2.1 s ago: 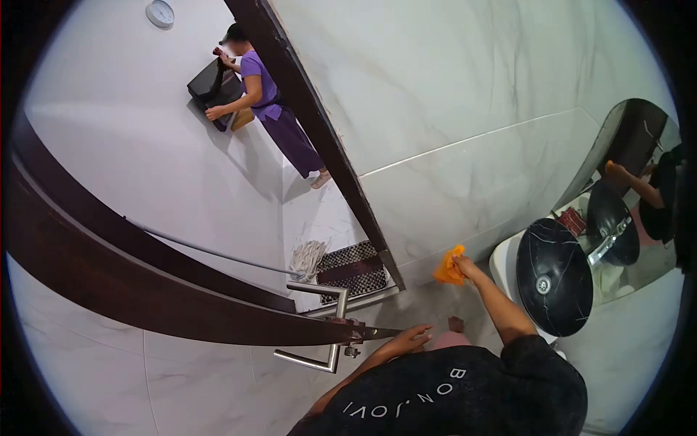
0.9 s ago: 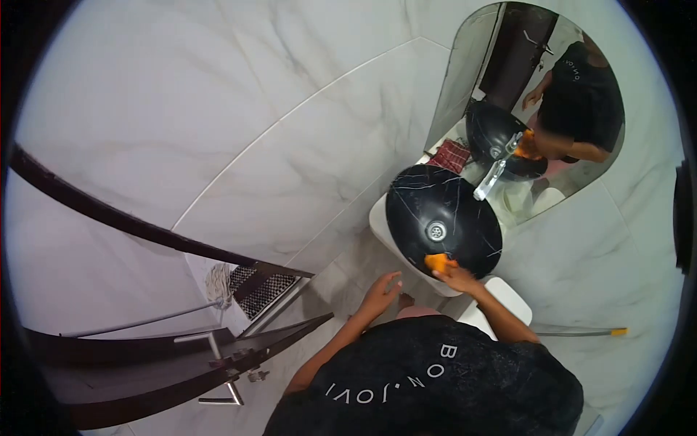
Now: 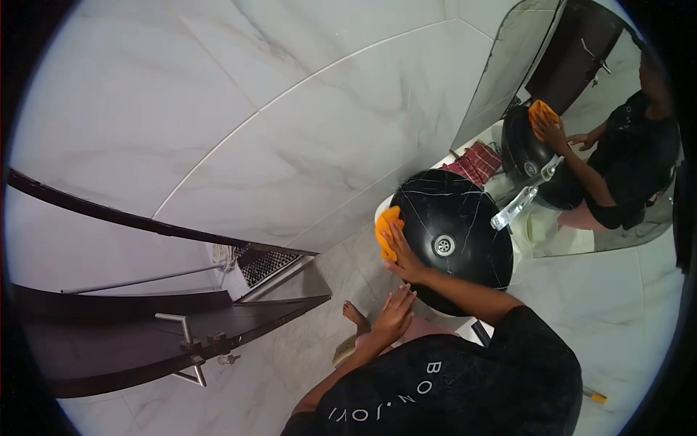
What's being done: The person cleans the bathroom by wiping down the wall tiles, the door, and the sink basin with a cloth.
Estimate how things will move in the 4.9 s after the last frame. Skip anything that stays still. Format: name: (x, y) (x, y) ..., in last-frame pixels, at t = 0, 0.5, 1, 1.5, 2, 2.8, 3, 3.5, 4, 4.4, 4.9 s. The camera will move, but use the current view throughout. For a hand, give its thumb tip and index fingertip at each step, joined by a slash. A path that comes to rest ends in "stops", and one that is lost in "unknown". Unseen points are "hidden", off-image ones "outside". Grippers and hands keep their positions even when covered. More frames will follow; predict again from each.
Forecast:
orange cleaning cloth: (387, 231) (467, 215) (448, 211) (424, 243) (412, 260) (418, 301) (380, 305) (336, 308) (133, 156) hidden (146, 199)
left hand: (413, 315)/(416, 293) (418, 312)/(420, 288) (415, 316)/(411, 282) (419, 314)/(405, 278) (420, 304)/(402, 274) (397, 311)/(398, 290) (379, 314)/(378, 288) (337, 313)/(324, 288) (263, 317)/(260, 296) (259, 324)/(260, 306) (266, 306)/(269, 291)
right hand: (383, 258)/(384, 229) (459, 234)/(463, 212) (439, 235)/(441, 215) (420, 266)/(419, 251) (419, 269)/(409, 268) (411, 300)/(402, 299) (378, 301)/(373, 299) (340, 311)/(334, 290) (115, 148)/(130, 122) unknown

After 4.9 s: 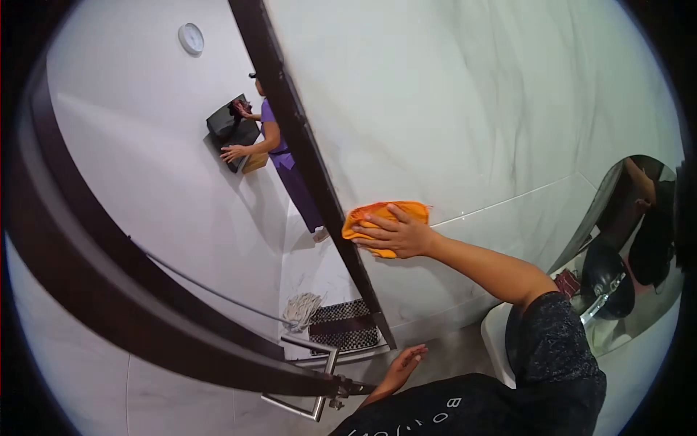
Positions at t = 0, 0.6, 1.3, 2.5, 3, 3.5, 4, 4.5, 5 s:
orange cleaning cloth: (386, 227) (529, 59) (583, 130) (432, 220) (487, 143) (381, 278) (466, 107) (448, 279) (485, 109)
left hand: (419, 358)/(423, 346) (424, 295)/(422, 283) (405, 248)/(393, 233) (433, 326)/(426, 314) (419, 367)/(420, 356) (413, 390)/(414, 379) (419, 381)/(419, 372) (423, 382)/(422, 373) (431, 375)/(431, 368)
right hand: (376, 249)/(357, 234) (508, 54)/(519, 26) (579, 127)/(586, 114) (414, 240)/(416, 218) (475, 142)/(492, 112) (379, 285)/(360, 278) (447, 115)/(461, 78) (443, 287)/(435, 273) (468, 111)/(480, 79)

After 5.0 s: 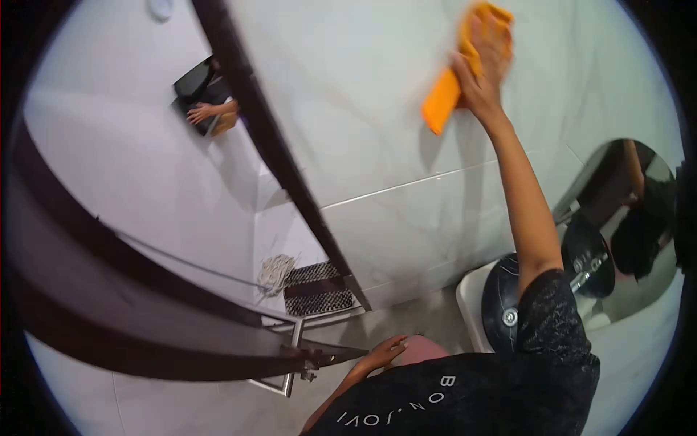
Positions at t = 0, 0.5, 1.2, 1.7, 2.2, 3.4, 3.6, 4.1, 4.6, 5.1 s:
orange cleaning cloth: (470, 60) (561, 77) (560, 123) outside (577, 108) (461, 233) (508, 165) (346, 210) (437, 253) (480, 123)
left hand: (405, 345)/(405, 336) (376, 266)/(367, 251) (325, 219)/(299, 213) (333, 223)/(311, 212) (331, 223)/(308, 213) (336, 222)/(309, 215) (338, 224)/(307, 220) (368, 268)/(347, 259) (383, 314)/(380, 308) (395, 318)/(394, 309)
right hand: (451, 61)/(466, 28) (554, 62)/(571, 56) (560, 112)/(567, 111) outside (569, 100)/(583, 97) (457, 243)/(448, 233) (497, 161)/(514, 140) (344, 216)/(324, 207) (434, 269)/(425, 262) (481, 119)/(502, 100)

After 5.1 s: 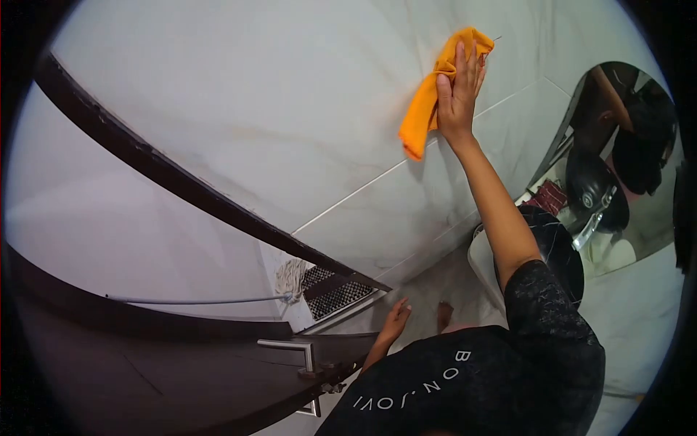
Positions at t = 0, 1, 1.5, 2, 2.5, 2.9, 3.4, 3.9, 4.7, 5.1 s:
orange cleaning cloth: (441, 87) (542, 270) (551, 298) (517, 274) (515, 266) (552, 244) (497, 260) (544, 219) (524, 283) (517, 305)
left hand: (410, 308)/(407, 298) (418, 341)/(417, 332) (420, 344)/(420, 335) (465, 329)/(461, 320) (516, 323)/(522, 303) (513, 319)/(517, 298) (510, 316)/(505, 289) unknown
right hand: (442, 82)/(461, 51) (530, 268)/(534, 253) (552, 302)/(558, 299) (504, 289)/(507, 277) (503, 287)/(504, 273) (557, 258)/(553, 245) (494, 268)/(490, 248) (540, 240)/(540, 222) (520, 306)/(516, 293) (521, 306)/(516, 303)

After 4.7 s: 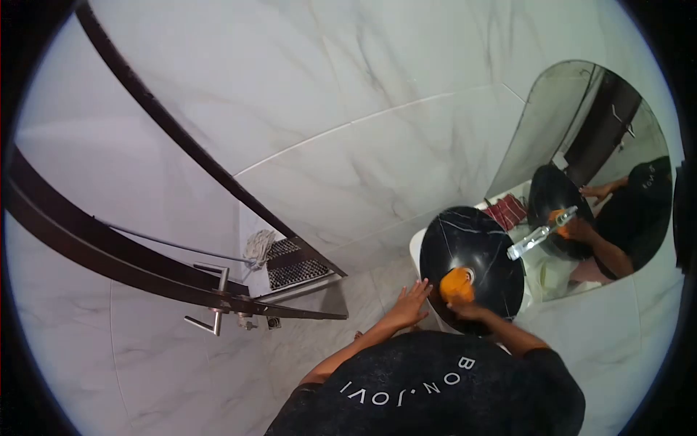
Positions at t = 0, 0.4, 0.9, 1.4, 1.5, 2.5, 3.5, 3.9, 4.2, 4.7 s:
orange cleaning cloth: (457, 287) (429, 298) (390, 288) (361, 299) (363, 300) (413, 292) (480, 281) (453, 258) (478, 242) (459, 218)
left hand: (427, 313)/(431, 287) (422, 306)/(423, 280) (374, 285)/(390, 281) (351, 292)/(362, 291) (353, 296)/(364, 295) (346, 296)/(363, 298) (439, 269)/(443, 255) (445, 284)/(447, 260) (446, 251)/(445, 228) (442, 241)/(439, 223)
right hand: (448, 309)/(448, 296) (434, 301)/(432, 297) (395, 291)/(390, 286) (388, 291)/(387, 283) (395, 299)/(398, 288) (427, 293)/(426, 295) (466, 306)/(474, 287) (428, 279)/(435, 266) (474, 269)/(480, 249) (449, 239)/(448, 221)

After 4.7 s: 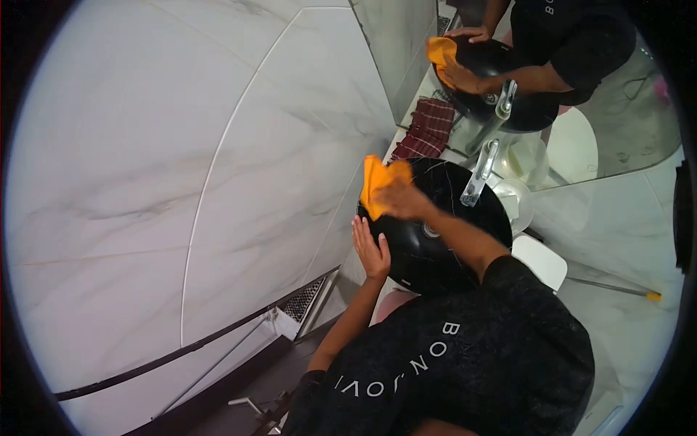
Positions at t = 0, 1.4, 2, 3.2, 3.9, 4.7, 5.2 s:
orange cleaning cloth: (382, 183) (431, 222) (433, 178) (473, 234) (385, 328) (358, 366) (361, 359)
left hand: (381, 234)/(364, 219) (413, 273)/(409, 263) (407, 269)/(399, 252) (421, 283)/(413, 273) (359, 313)/(366, 301) (349, 363)/(359, 359) (350, 358)/(359, 351)
right hand: (388, 213)/(373, 197) (433, 232)/(438, 212) (443, 191)/(435, 175) (479, 253)/(475, 232) (384, 321)/(377, 321) outside outside

